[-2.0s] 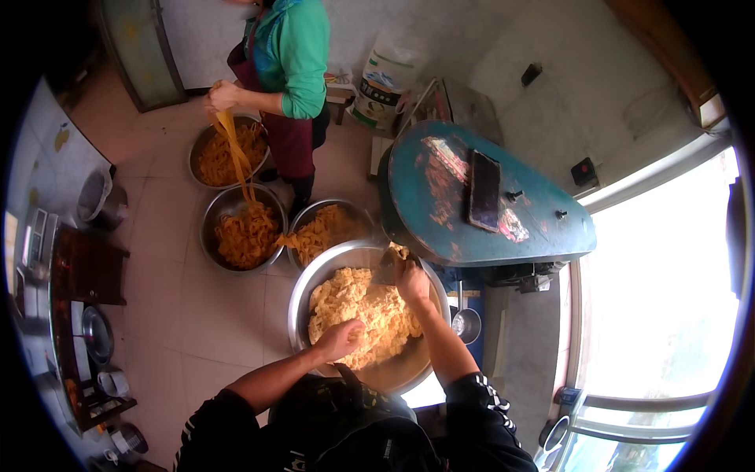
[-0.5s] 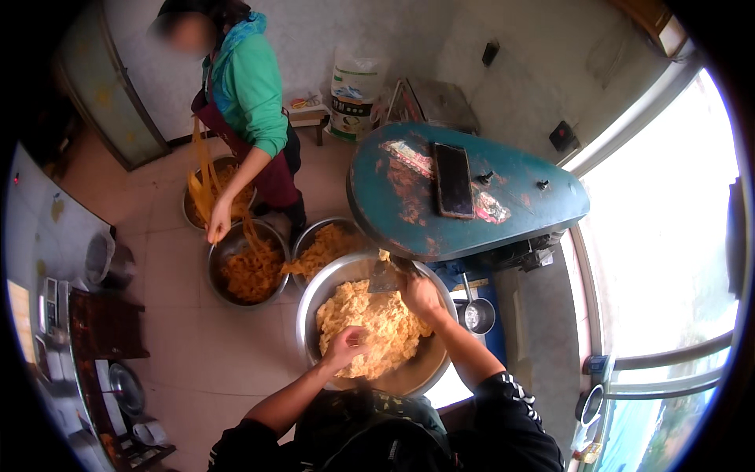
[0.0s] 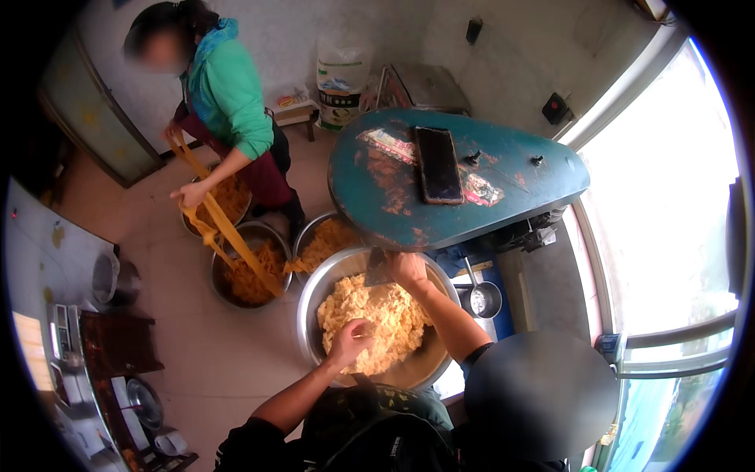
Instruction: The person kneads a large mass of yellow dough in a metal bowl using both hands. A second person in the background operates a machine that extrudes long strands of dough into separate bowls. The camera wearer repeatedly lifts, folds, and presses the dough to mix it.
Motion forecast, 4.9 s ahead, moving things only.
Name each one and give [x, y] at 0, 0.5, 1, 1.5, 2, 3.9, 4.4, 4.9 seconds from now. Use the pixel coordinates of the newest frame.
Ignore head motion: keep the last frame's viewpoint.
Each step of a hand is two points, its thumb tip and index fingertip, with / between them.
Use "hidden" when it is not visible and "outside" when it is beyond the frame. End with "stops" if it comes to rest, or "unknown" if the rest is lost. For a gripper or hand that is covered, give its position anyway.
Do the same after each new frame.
left hand: [372, 339]/[367, 321] [369, 278]/[372, 258] [367, 299]/[362, 282] [352, 306]/[357, 287] [345, 306]/[349, 299] [367, 338]/[372, 319] [372, 344]/[368, 336] [365, 343]/[366, 337]
right hand: [387, 251]/[394, 250] [409, 269]/[416, 268] [404, 272]/[413, 272] [404, 271]/[410, 269] [399, 270]/[409, 274] [394, 256]/[401, 254] [397, 263]/[406, 264] [393, 253]/[403, 255]

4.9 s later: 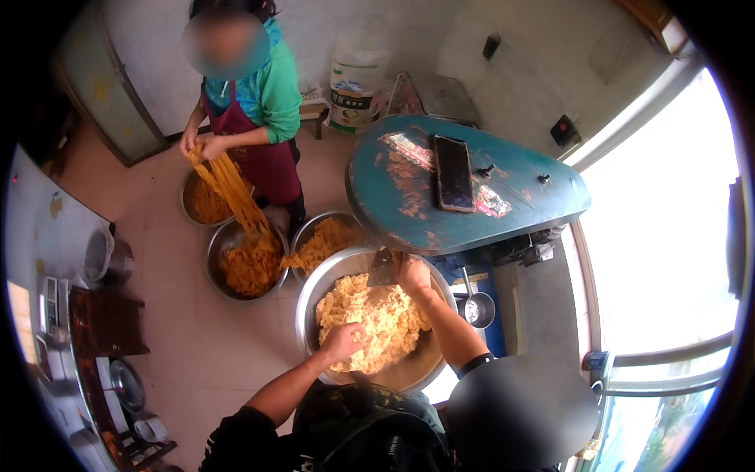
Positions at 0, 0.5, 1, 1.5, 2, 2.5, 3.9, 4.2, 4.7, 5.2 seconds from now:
left hand: [360, 343]/[361, 337] [367, 345]/[365, 328] [384, 280]/[385, 257] [357, 325]/[353, 303] [358, 332]/[360, 314] [348, 341]/[356, 331] [353, 329]/[356, 320] [343, 329]/[353, 323] [337, 327]/[349, 322] [369, 312]/[371, 297]
right hand: [394, 257]/[403, 260] [388, 265]/[393, 265] [412, 271]/[419, 277] [405, 274]/[412, 280] [396, 272]/[404, 270] [400, 268]/[407, 266] [396, 265]/[403, 264] [399, 264]/[407, 264] [399, 265]/[409, 270] [395, 266]/[403, 266]

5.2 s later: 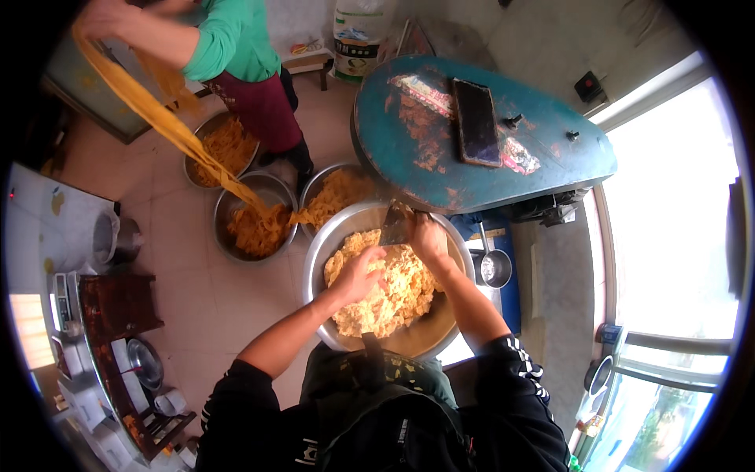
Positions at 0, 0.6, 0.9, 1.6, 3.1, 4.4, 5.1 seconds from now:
short dough-coated wooden stick: hidden hidden hidden hidden hidden [434, 257] [421, 234]
left hand: [382, 275]/[384, 258] [365, 284]/[371, 260] [368, 289]/[373, 269] [374, 285]/[375, 279] [411, 274]/[420, 252] [387, 286]/[383, 263] [381, 291]/[384, 282]
right hand: [410, 222]/[419, 222] [407, 220]/[416, 219] [409, 214]/[417, 215] [412, 219]/[416, 213] [418, 226]/[419, 219] [441, 271]/[446, 265] [421, 232]/[429, 228]

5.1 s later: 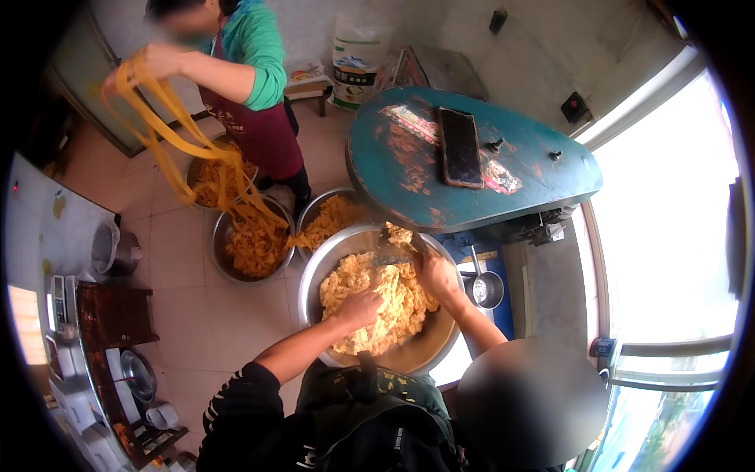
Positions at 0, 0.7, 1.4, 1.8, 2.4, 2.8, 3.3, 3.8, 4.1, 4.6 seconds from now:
left hand: [375, 311]/[378, 302] [351, 314]/[365, 304] [361, 323]/[354, 302] [355, 321]/[351, 310] [356, 337]/[373, 318] [372, 334]/[396, 323] [373, 318]/[373, 310] [350, 323]/[356, 298] [344, 323]/[349, 298] [334, 322]/[335, 303]
right hand: [414, 253]/[422, 250] [414, 253]/[424, 262] [414, 244]/[422, 245] [412, 246]/[419, 247] [409, 239]/[416, 241] [408, 241]/[416, 241] [404, 243]/[413, 241] [406, 238]/[413, 233] [416, 240]/[421, 228] [397, 243]/[406, 238]

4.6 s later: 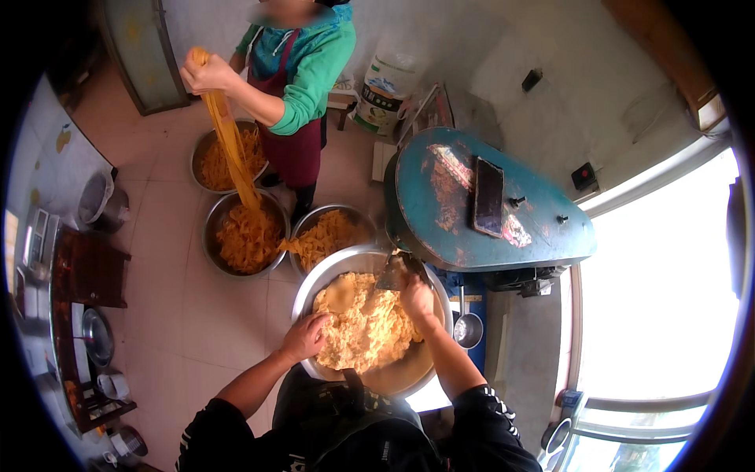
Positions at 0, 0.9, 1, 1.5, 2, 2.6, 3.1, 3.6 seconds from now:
yellow dough mass: [365, 321] [379, 330] [376, 328] [364, 325] [370, 327] [365, 328] [372, 324] [381, 332]
short dough-coated wooden stick: hidden [428, 285] [430, 290] [428, 327] [424, 329] hidden hidden hidden
left hand: [324, 335]/[329, 316] [382, 279]/[400, 267] [377, 294]/[391, 283] [383, 307]/[384, 274] [364, 313]/[365, 292] [359, 321]/[366, 311] [369, 344]/[371, 334] [392, 291]/[405, 270]
right hand: [400, 271]/[408, 268] [429, 295]/[434, 298] [433, 304]/[437, 306] [425, 343]/[432, 340] [423, 344]/[431, 339] [418, 294]/[423, 298] [406, 270]/[408, 268] [417, 278]/[421, 279]

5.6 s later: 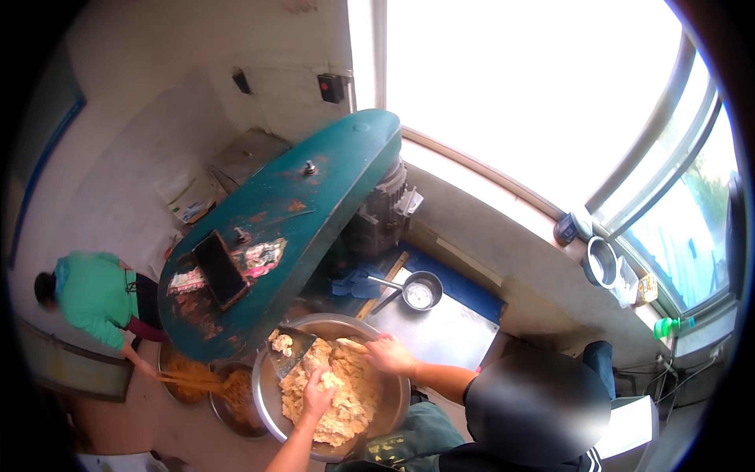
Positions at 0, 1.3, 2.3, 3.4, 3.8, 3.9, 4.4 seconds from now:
yellow dough mass: [330, 391] [323, 396] [319, 395] [312, 399] [321, 394] [326, 393] [330, 388]
short dough-coated wooden stick: [352, 346] hidden hidden hidden [295, 334] stops
left hand: [335, 386]/[327, 370] [305, 419]/[296, 414] [308, 419]/[298, 411] [303, 398]/[290, 391] [311, 372]/[310, 359] [342, 390]/[331, 375] [351, 388]/[343, 375]
right hand: [367, 358]/[368, 348] [302, 347]/[313, 339] [290, 336]/[300, 328] [290, 333]/[303, 327] [300, 338]/[310, 332] stops

